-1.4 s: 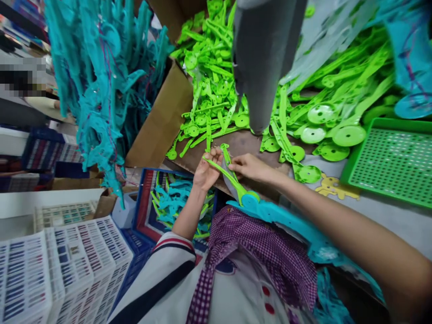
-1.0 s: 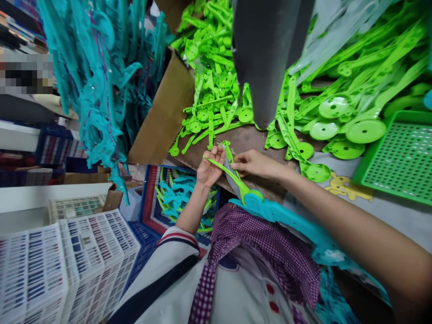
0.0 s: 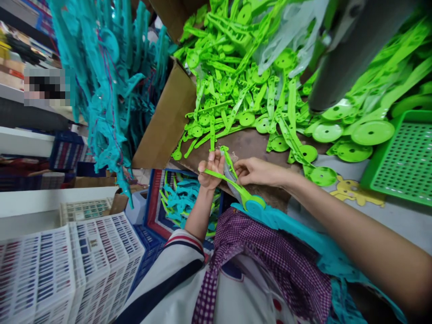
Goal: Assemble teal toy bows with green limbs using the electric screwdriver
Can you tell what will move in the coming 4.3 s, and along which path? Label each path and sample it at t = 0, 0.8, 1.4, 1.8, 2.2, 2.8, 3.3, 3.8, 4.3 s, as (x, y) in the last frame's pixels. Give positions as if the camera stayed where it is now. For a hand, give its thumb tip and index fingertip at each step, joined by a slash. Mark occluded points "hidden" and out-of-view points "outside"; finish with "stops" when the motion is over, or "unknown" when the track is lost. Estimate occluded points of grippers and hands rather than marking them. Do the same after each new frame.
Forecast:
teal toy bow with green limbs: (331, 254) (329, 252) (327, 251) (325, 250) (322, 249) (322, 253) (317, 252) stops
left hand: (202, 158)/(210, 170) (199, 165)/(212, 169) (197, 167)/(210, 171) (194, 164)/(209, 172) (200, 155)/(213, 167) (197, 172)/(211, 172) (203, 172)/(210, 171) (202, 174)/(212, 172) (199, 172)/(210, 172)
right hand: (238, 184)/(234, 179) (237, 184)/(238, 178) (240, 185)/(239, 181) (230, 185)/(235, 182) (235, 181)/(240, 181) (238, 185)/(238, 183) (239, 184)/(237, 184) (238, 185)/(240, 184) (238, 185)/(239, 188)

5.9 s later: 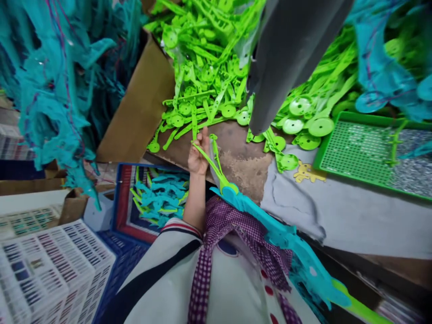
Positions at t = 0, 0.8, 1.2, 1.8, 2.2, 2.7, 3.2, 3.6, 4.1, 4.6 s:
teal toy bow with green limbs: (282, 236) (275, 234) (266, 231) (264, 234) (261, 233) (259, 238) (264, 225) (263, 222) (288, 207) (286, 194)
thin metal hand tool: hidden (226, 179) (225, 180) (224, 181) (224, 181) (224, 181) (256, 179) (272, 177) (314, 171) outside
left hand: (195, 140)/(200, 146) (193, 137)/(202, 142) (192, 146)/(199, 152) (193, 140)/(200, 151) (194, 150)/(200, 156) (197, 141)/(203, 149) (211, 137)/(212, 136) (209, 135)/(211, 132) (197, 134)/(199, 132) (202, 136)/(194, 130)

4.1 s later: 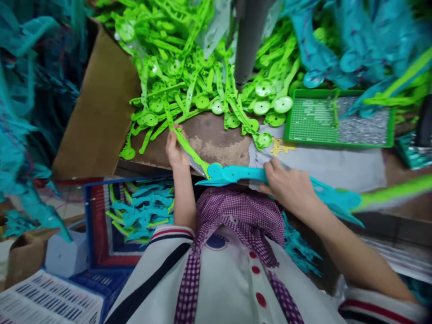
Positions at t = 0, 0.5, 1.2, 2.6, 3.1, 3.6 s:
thin metal hand tool: (302, 134) hidden (392, 177) (316, 161) (322, 158) (344, 158)
left hand: (174, 130)/(177, 127) (180, 133)/(171, 128) (179, 131)/(172, 131) (176, 135)/(171, 137) stops
right hand: (263, 183)/(267, 176) (347, 104)/(311, 81) (346, 165)/(334, 171) (294, 167)/(288, 163) (300, 162)/(291, 157) (323, 158)/(319, 155)

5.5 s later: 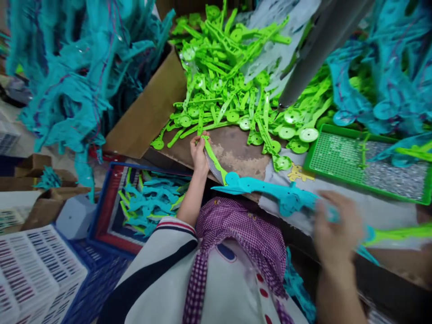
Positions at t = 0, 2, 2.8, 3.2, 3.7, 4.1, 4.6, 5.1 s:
gray electric screwdriver: (317, 45) (410, 98) (248, 91) (228, 93) (214, 98) (215, 97) (323, 157) (248, 129)
left hand: (202, 136)/(198, 139) (218, 143)/(215, 143) (223, 143)/(218, 145) (223, 143)/(221, 145) (223, 143)/(221, 146) (223, 143)/(221, 144) (226, 160)/(218, 140) (226, 159)/(220, 141)

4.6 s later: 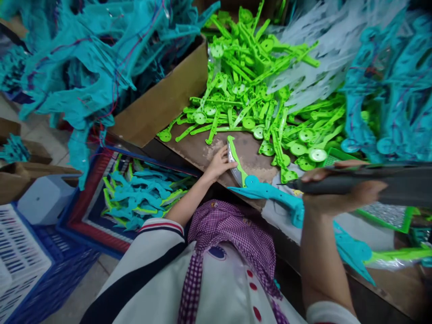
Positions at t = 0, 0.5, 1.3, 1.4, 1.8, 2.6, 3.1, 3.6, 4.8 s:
teal toy bow with green limbs: (298, 210) (298, 205) (307, 213) (306, 213) (308, 210) (314, 219) (328, 232) (319, 227) (310, 226)
gray electric screwdriver: (365, 183) (285, 140) (309, 156) (320, 155) (373, 152) (343, 44) stops
left hand: (239, 164)/(230, 142) (239, 164)/(232, 144) (242, 165)/(235, 144) (242, 165)/(235, 144) (239, 162)/(234, 148) (219, 155)/(215, 146) (205, 159)/(202, 149) (200, 154)/(198, 149) (287, 213)/(293, 206)
right hand: (379, 173)/(337, 163) (262, 146)/(251, 135) (275, 152)/(272, 146) unknown

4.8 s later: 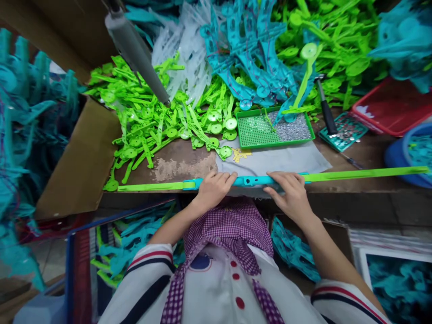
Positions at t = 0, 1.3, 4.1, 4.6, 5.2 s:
teal toy bow with green limbs: (251, 181) (228, 162) (103, 323) (110, 306) hidden
left hand: (233, 183)/(236, 174) (229, 163)/(225, 165) (137, 294)/(128, 300) (143, 158)/(131, 151) (100, 164)/(78, 147)
right hand: (266, 186)/(264, 174) (252, 178)/(241, 167) (184, 242)/(185, 239) (205, 220)/(209, 220) (210, 202)/(213, 204)

